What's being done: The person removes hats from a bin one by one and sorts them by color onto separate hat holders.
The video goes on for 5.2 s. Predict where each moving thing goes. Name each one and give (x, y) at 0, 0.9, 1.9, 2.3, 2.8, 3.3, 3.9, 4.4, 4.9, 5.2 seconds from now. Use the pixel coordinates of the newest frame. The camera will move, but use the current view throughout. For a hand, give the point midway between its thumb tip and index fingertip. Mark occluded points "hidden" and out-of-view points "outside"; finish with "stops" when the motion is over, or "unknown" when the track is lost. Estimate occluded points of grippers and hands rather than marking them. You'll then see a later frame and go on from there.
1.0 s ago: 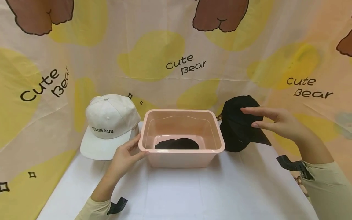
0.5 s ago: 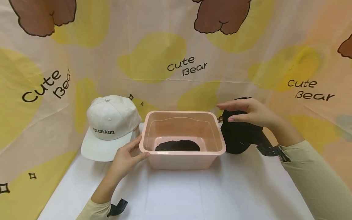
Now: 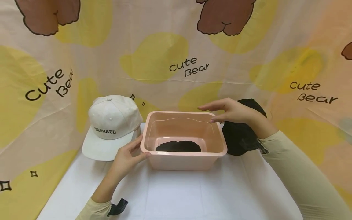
black Colorado baseball cap: (179, 147) (179, 147) (178, 147) (179, 144) (179, 137) (181, 125) (190, 108) (201, 94) (220, 83) (228, 82)
right hand: (203, 116) (181, 139) (179, 144) (180, 134) (186, 119) (195, 108) (206, 95) (220, 84) (241, 77) (250, 77)

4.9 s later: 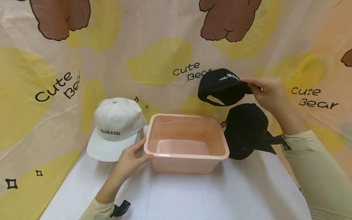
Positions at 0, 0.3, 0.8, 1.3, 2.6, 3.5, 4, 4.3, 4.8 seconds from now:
black Colorado baseball cap: (223, 87) (231, 86) (239, 92) (244, 97) (251, 113) (248, 124) stops
right hand: (243, 81) (252, 81) (259, 87) (263, 97) (277, 124) (269, 147) stops

